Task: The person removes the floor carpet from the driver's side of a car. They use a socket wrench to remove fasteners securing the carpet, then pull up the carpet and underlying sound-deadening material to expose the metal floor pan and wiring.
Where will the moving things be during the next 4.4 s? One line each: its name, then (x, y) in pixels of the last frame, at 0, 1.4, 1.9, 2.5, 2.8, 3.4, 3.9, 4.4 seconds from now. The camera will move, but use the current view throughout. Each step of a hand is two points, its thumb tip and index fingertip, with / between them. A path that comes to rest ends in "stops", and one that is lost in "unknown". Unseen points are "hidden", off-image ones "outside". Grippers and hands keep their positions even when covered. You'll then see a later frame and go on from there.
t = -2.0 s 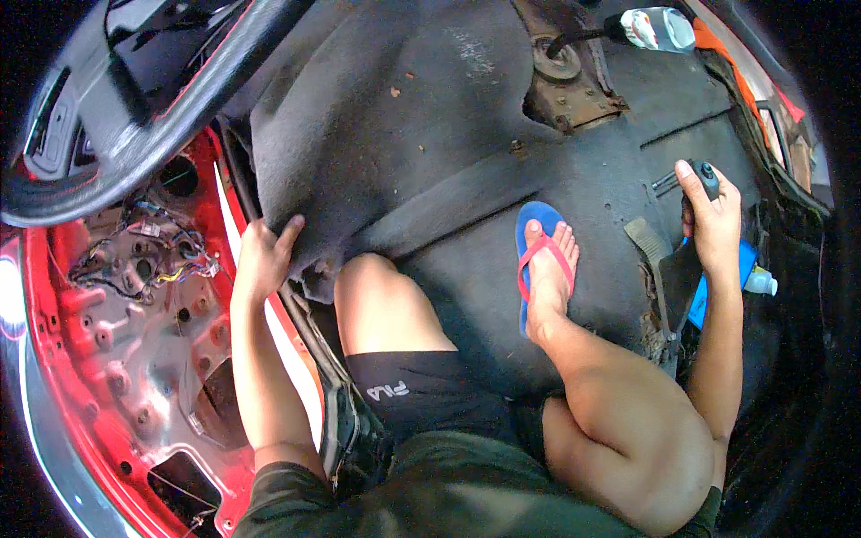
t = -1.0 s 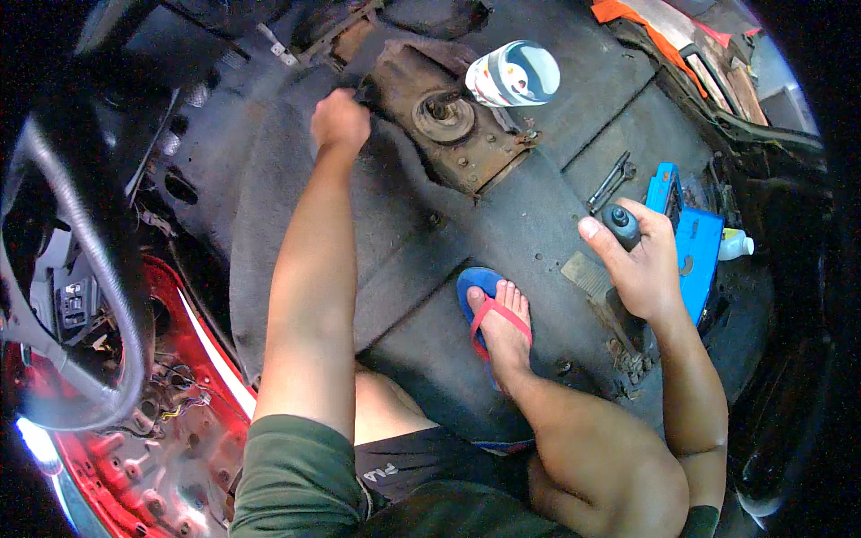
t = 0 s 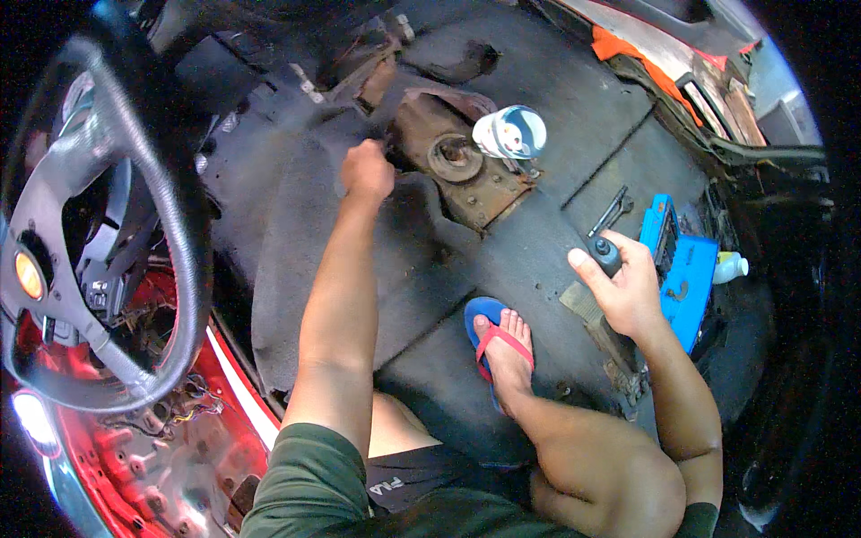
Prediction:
dark gray floor carpet: (437, 276) (429, 268) (436, 244) (432, 245) (453, 258) stops
left hand: (377, 162)/(375, 150) (311, 349)/(281, 358) (380, 367)/(332, 357) (317, 376)/(291, 366) (282, 407)/(256, 410) (289, 406)/(264, 409) (331, 356)/(315, 349) (420, 247)/(407, 248)
right hand: (571, 254)/(596, 271) (596, 203)/(614, 219) (597, 190)/(615, 209) (583, 226)/(592, 226) (573, 234)/(595, 253) (569, 248)/(589, 243) (556, 249)/(569, 232) (555, 254)/(569, 239)

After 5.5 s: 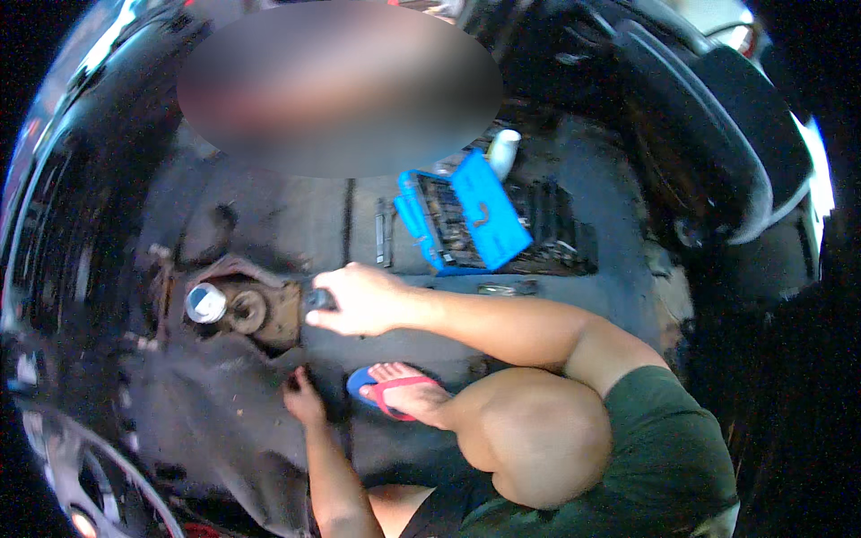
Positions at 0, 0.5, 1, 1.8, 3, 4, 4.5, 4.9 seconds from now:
steel socket extension bar: (379, 231) (379, 231) (379, 231) hidden (454, 210) (435, 201) (427, 212) (417, 213)
black deep socket: hidden hidden hidden hidden (320, 445) (314, 446) (312, 442) (328, 391)
left hand: (299, 370)/(298, 373) (304, 375)/(294, 373) (324, 418)/(299, 412) (309, 422)/(300, 420) (301, 434)/(313, 439) (301, 443)/(315, 447) (299, 442)/(312, 442) (318, 401)/(324, 383)
right hand: (313, 320)/(330, 302) (313, 321)/(333, 303) (342, 256)/(356, 268) (366, 237)/(361, 226) (443, 199)/(442, 198) (439, 180)/(438, 183) (434, 220)/(428, 208) (450, 204)/(448, 201)

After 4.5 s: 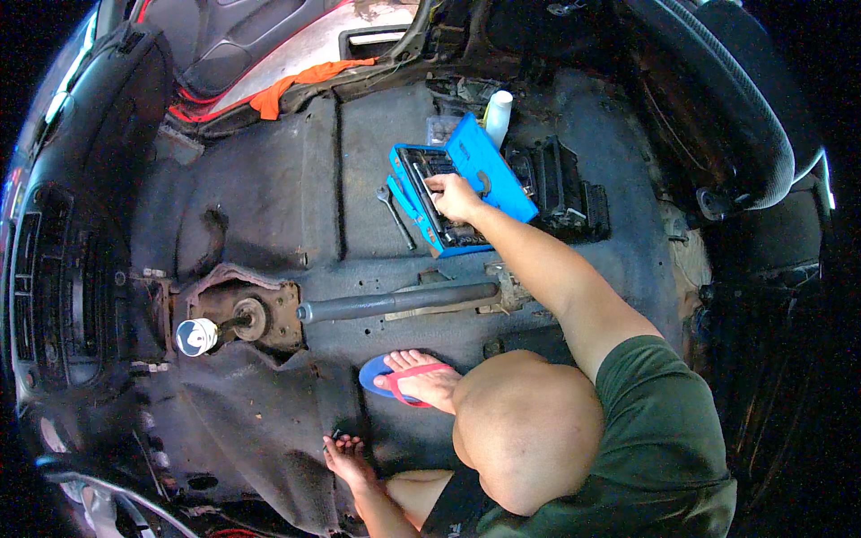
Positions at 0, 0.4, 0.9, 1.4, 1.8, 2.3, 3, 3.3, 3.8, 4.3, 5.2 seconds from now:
black deep socket: (335, 436) (341, 392) (350, 385) (350, 408) (349, 399) (345, 408) (346, 408) (338, 410) (320, 412) (314, 420) hidden
left hand: (322, 438)/(334, 435) (332, 404)/(337, 382) (340, 400)/(343, 379) (337, 422)/(340, 407) (338, 412)/(340, 399) (337, 418)/(337, 405) (338, 420)/(338, 407) (333, 420)/(332, 408) (316, 421)/(317, 413) (307, 420)/(317, 417) (326, 336)/(319, 326)
right hand: (435, 194)/(427, 182) (450, 176)/(449, 172) (491, 167)/(500, 160) (473, 150)/(480, 149) (468, 153)/(471, 143) (435, 212)/(436, 204) (439, 142)/(439, 147) (432, 192)/(426, 183) (427, 193)/(426, 186) (427, 197)/(440, 196) (375, 217)/(365, 208)

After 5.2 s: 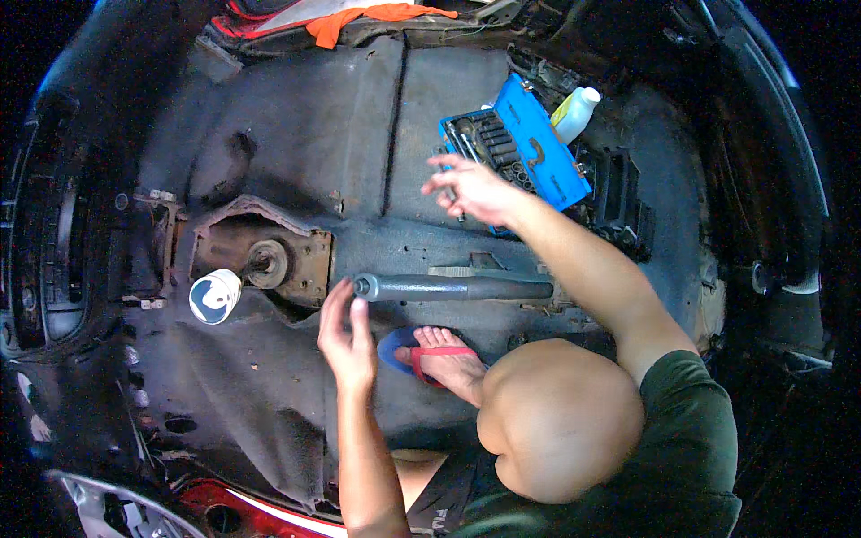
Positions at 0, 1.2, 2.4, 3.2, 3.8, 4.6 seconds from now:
dark gray floor carpet: (309, 336) (309, 336) (309, 336) (309, 336) (309, 336) (254, 398)
blue metal toolbox: (514, 151) (514, 151) (514, 151) (512, 160) (488, 165) (484, 150)
steel ratchet wrench: (453, 202) (453, 202) (476, 152) (484, 154) hidden hidden
left hand: (357, 302)/(349, 288) (328, 372)/(320, 375) (330, 369)/(325, 374) (328, 369)/(324, 373) (334, 362)/(328, 368) (253, 394)/(251, 405)
right hand: (435, 181)/(423, 168) (450, 149)/(446, 127) (475, 140)/(477, 121) (533, 120)/(546, 110) (492, 201)/(475, 158) (488, 197)/(482, 159)

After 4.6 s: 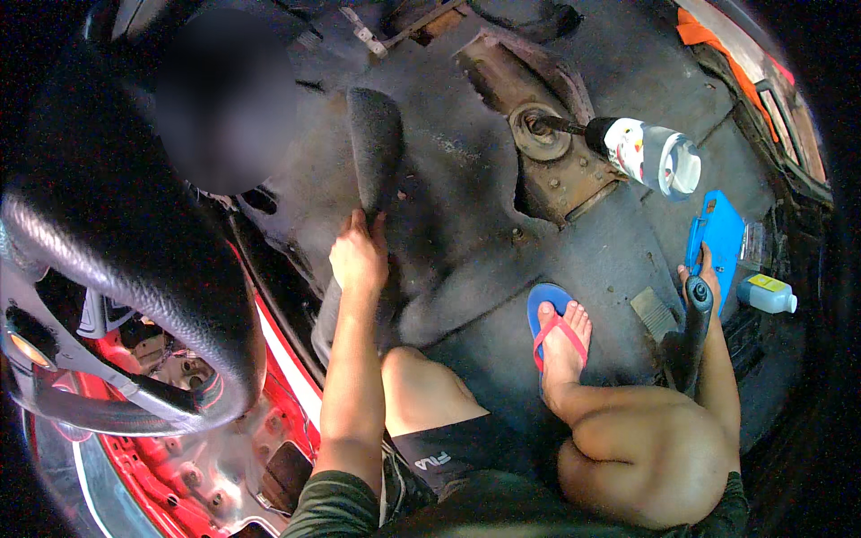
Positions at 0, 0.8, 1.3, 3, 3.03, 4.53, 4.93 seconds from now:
dark gray floor carpet: (491, 262) (495, 248) (489, 245) (500, 238) (500, 235) (491, 237) (495, 222)
blue metal toolbox: (717, 242) (719, 236) (767, 197) stops
left hand: (380, 218)/(364, 225) (444, 75)/(384, 66) (444, 95)/(407, 75) (475, 30)/(433, 3) (469, 24)/outside (482, 103)/(481, 97) (438, 91)/(434, 56)
right hand: (685, 270)/(707, 243) (693, 264)/(705, 243) (560, 85)/(557, 57) (580, 117)/(584, 121) (579, 118)/(582, 122) (668, 187)/(677, 154) (560, 77)/(522, 44)

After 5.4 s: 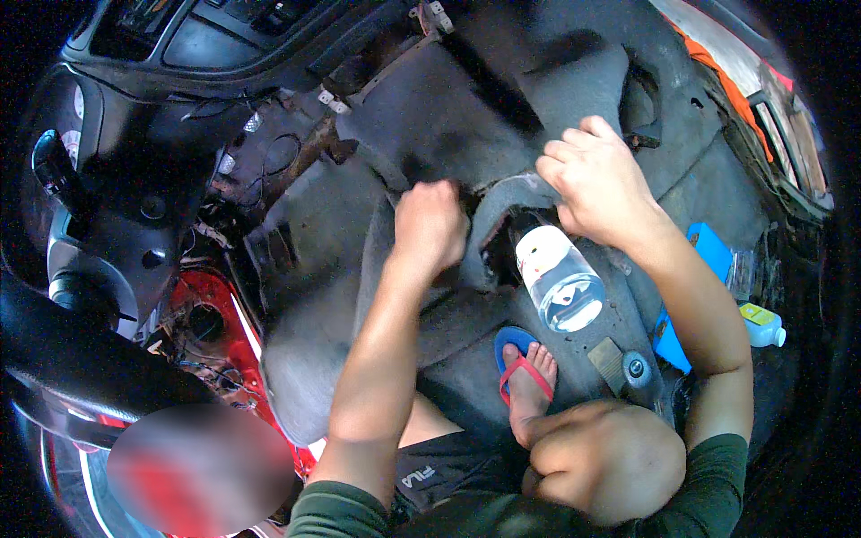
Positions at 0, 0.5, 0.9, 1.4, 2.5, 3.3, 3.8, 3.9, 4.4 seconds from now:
dark gray floor carpet: (457, 296) (479, 309) (471, 267) (472, 261) (478, 257) stops
curved black metal bracket: (642, 105) (642, 105) (642, 105) hidden (715, 88) (458, 122) (464, 105) (470, 104) (451, 113)
left hand: (446, 208)/(442, 203) (490, 226)/(474, 223) (460, 91)/(418, 57) (512, 167)/(482, 131) (532, 155)/(524, 145) (401, 109)/(446, 108) (379, 126)/(398, 133) (381, 127)/(401, 132) (381, 125)/(392, 139)
right hand: (561, 194)/(555, 174) (519, 127)/(535, 110) (553, 203)/(591, 187) (589, 119)/(603, 124) (713, 124)/(718, 113) (462, 144)/(464, 135) (514, 78)/(523, 79) (515, 84)/(519, 87) (507, 91)/(508, 93)

